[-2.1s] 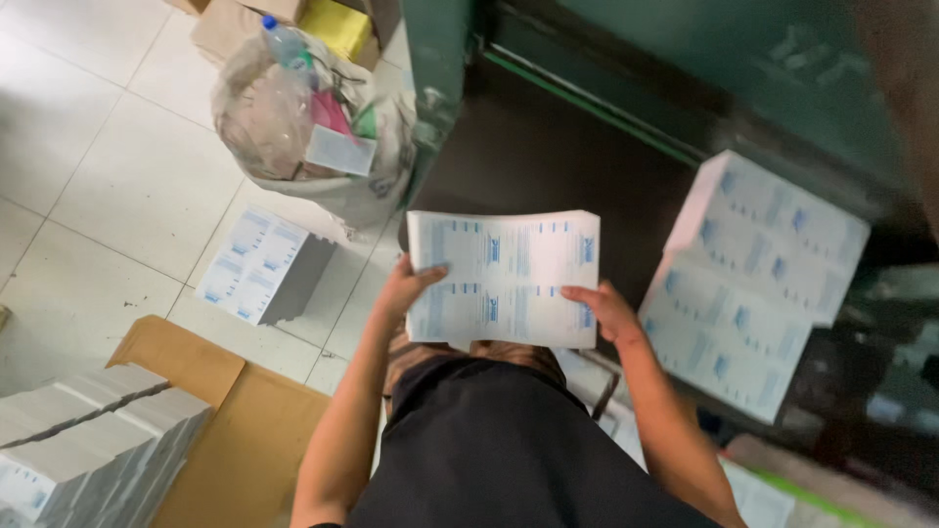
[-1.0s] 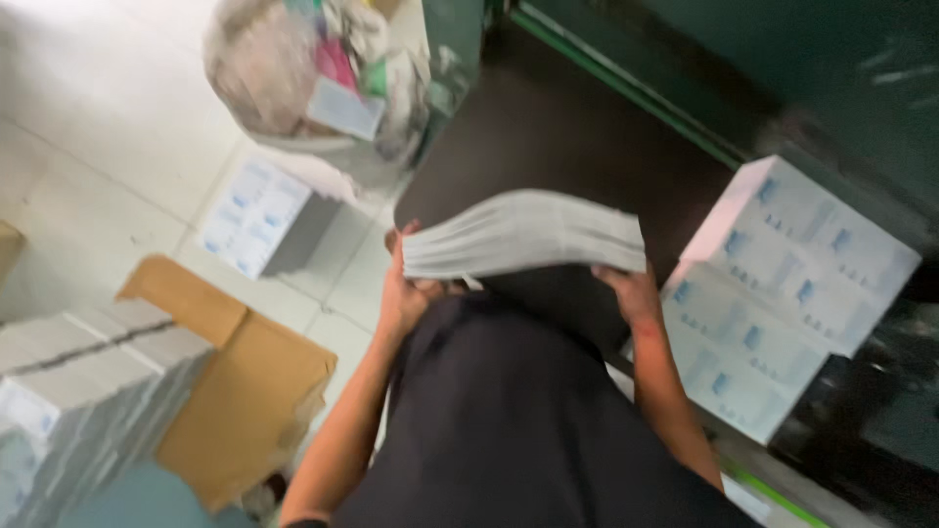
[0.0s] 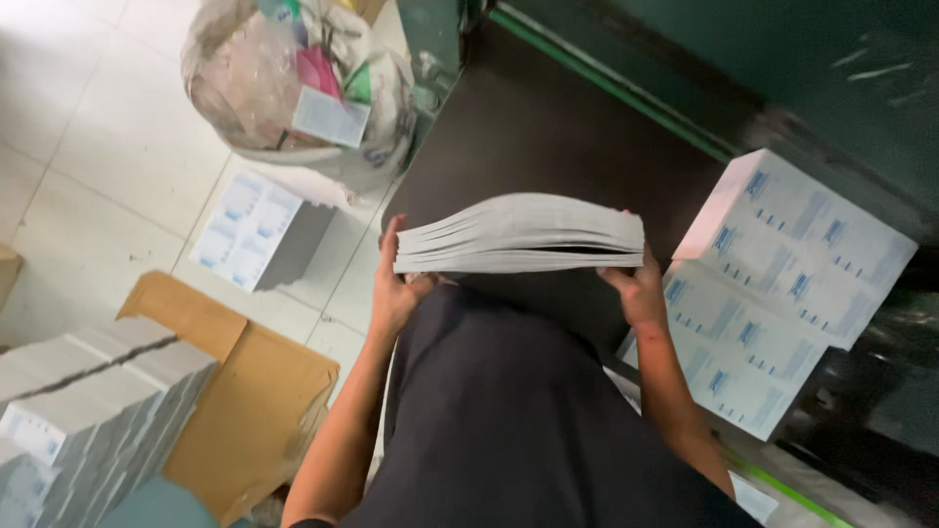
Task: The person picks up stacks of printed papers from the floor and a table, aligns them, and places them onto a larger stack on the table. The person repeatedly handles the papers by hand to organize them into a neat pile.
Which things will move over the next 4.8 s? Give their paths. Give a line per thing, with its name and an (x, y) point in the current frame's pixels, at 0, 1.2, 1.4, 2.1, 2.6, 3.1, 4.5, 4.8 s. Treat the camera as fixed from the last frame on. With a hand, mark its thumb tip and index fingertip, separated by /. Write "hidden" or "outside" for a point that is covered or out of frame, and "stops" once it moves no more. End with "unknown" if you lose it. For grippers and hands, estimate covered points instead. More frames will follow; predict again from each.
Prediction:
stack of blue-printed white sheets: (521, 235) (524, 219) (529, 229) (520, 210) (523, 230) (524, 229) (479, 212) (516, 187)
left hand: (441, 286)/(404, 224) (447, 266)/(419, 214) (447, 278)/(415, 221) (437, 264)/(417, 230) (449, 287)/(413, 226) (442, 286)/(412, 232) (432, 239)/(408, 179) (463, 251)/(435, 196)
right hand: (596, 273)/(619, 230) (588, 256)/(607, 201) (593, 262)/(620, 212) (611, 274)/(635, 234) (596, 272)/(625, 222) (595, 277)/(619, 239) (546, 259)/(541, 204) (555, 246)/(581, 208)

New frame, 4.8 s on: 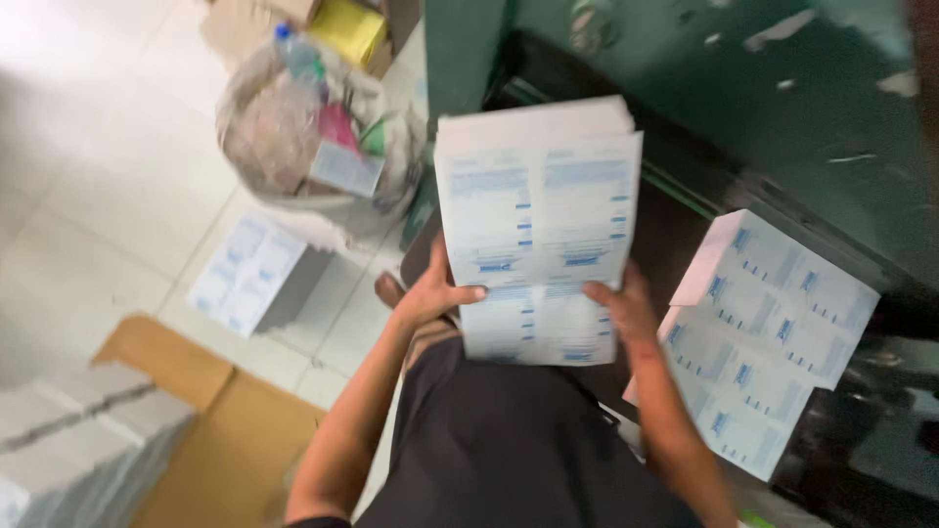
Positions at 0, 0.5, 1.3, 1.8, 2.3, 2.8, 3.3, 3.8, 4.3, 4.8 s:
stack of blue-printed white sheets: (537, 238) (516, 287) (513, 316) (574, 237) (556, 313) (540, 282) (546, 296) (544, 281) (536, 275) (532, 302)
left hand: (491, 295)/(461, 244) (499, 290)/(480, 282) (503, 304)/(477, 270) (497, 336)/(484, 296) (497, 363)/(471, 281) (488, 318)/(474, 272) (487, 319)/(462, 251) (483, 324)/(461, 255) (478, 318)/(470, 264) (470, 334)/(454, 261)
right hand: (572, 291)/(592, 257) (538, 295)/(554, 294) (532, 310)/(548, 326) (588, 351)/(596, 326) (592, 365)/(641, 303) (584, 324)/(602, 298) (576, 339)/(594, 321) (579, 349)/(595, 327) (572, 341)/(584, 327) (567, 342)/(589, 305)

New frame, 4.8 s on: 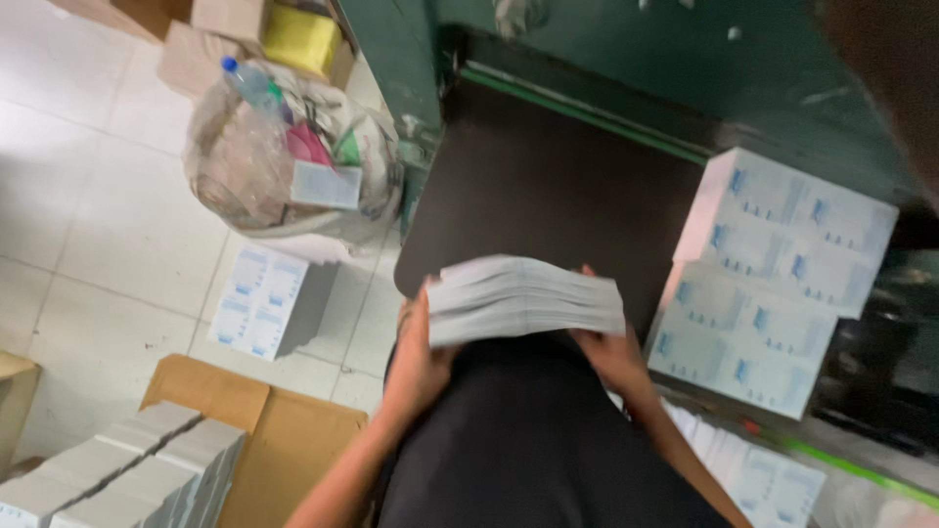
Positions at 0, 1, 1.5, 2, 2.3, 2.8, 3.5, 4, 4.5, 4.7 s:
stack of blue-printed white sheets: (524, 299) (524, 254) (517, 286) (517, 268) (520, 299) (521, 297) (521, 289) (524, 280) (500, 276) (503, 258)
left hand: (467, 345)/(437, 277) (479, 306)/(457, 261) (472, 334)/(428, 269) (472, 317)/(445, 263) (467, 341)/(424, 272) (470, 325)/(438, 262) (464, 316)/(427, 244) (463, 321)/(449, 267) (462, 301)/(444, 258) (443, 303)/(355, 240)
right hand: (568, 331)/(585, 288) (557, 306)/(568, 289) (561, 312)/(585, 260) (572, 313)/(573, 295) (558, 322)/(565, 269) (546, 316)/(564, 249) (546, 311)/(568, 242) (616, 296)/(626, 224) (524, 312)/(497, 258) (572, 308)/(594, 236)

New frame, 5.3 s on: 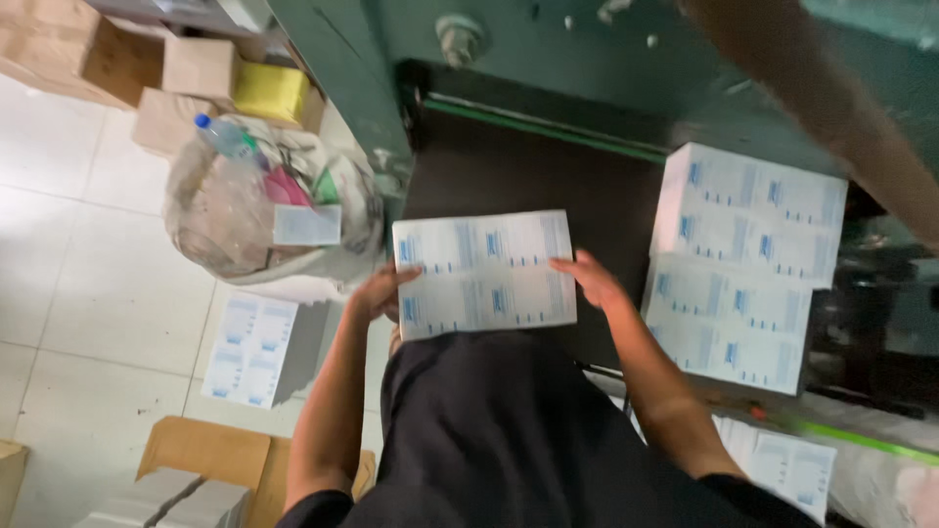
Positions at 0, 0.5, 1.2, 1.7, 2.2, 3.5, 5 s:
stack of blue-printed white sheets: (484, 274) (505, 236) (504, 227) (498, 224) (506, 247) stops
left hand: (433, 277)/(427, 275) (440, 293)/(403, 253) (435, 284)/(389, 251) (424, 271)/(399, 240) (437, 281)/(401, 229) (436, 310)/(403, 267) (427, 298)/(409, 252)
right hand: (539, 271)/(561, 265) (577, 270)/(589, 240) (578, 248)/(604, 201) (574, 259)/(596, 227) (571, 263)/(592, 201) (581, 270)/(600, 243) (581, 278)/(596, 239)

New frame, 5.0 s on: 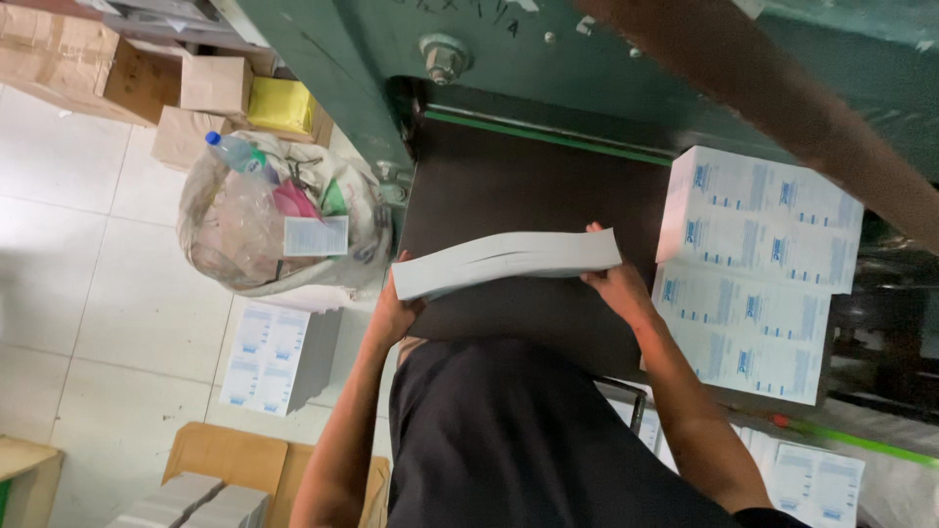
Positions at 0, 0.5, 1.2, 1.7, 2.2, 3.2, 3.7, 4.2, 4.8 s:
stack of blue-printed white sheets: (506, 258) (492, 284) (491, 277) (513, 275) (506, 266) (514, 263) (513, 268) (525, 309) (615, 437)
left hand: (427, 310)/(408, 264) (432, 296)/(427, 288) (433, 295)/(423, 276) (429, 327)/(414, 293) (439, 313)/(407, 267) (439, 306)/(412, 260) (434, 313)/(420, 265) (444, 329)/(445, 303) (521, 415)/(520, 393)
right hand: (580, 286)/(594, 246) (555, 272)/(565, 265) (544, 279)/(568, 257) (586, 287)/(601, 252) (573, 285)/(589, 259) (581, 282)/(591, 239) (583, 292)/(594, 254) (599, 315)/(597, 297) (693, 470)/(694, 449)

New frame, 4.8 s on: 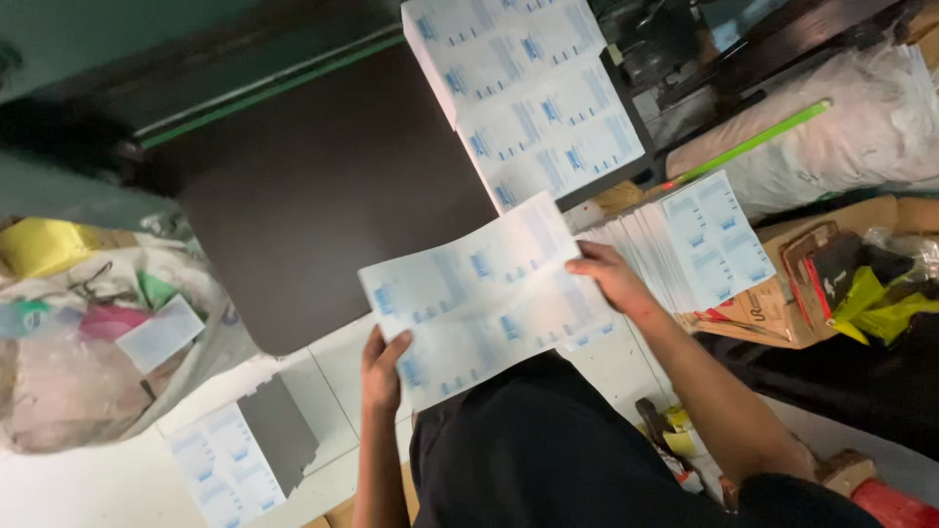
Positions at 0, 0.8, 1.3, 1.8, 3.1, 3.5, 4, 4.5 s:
stack of blue-printed white sheets: (487, 299) (565, 136) stops
thin sheaf of blue-printed sheets: hidden hidden hidden hidden hidden hidden (563, 129) (450, 189)
left hand: (416, 342)/(409, 324) (509, 173)/(493, 183) (499, 177)/(475, 197) (521, 169)/(500, 187) (550, 134)/(511, 105) (557, 139)/(511, 111) (540, 132)/(495, 96) (415, 267)/(423, 279)
right hand: (565, 277)/(560, 261) (634, 118)/(631, 119) (625, 111)/(629, 111) (631, 95)/(631, 115) (557, 119)/(560, 68) (570, 105)/(567, 53) (557, 115)/(547, 100) (572, 92)/(591, 29)

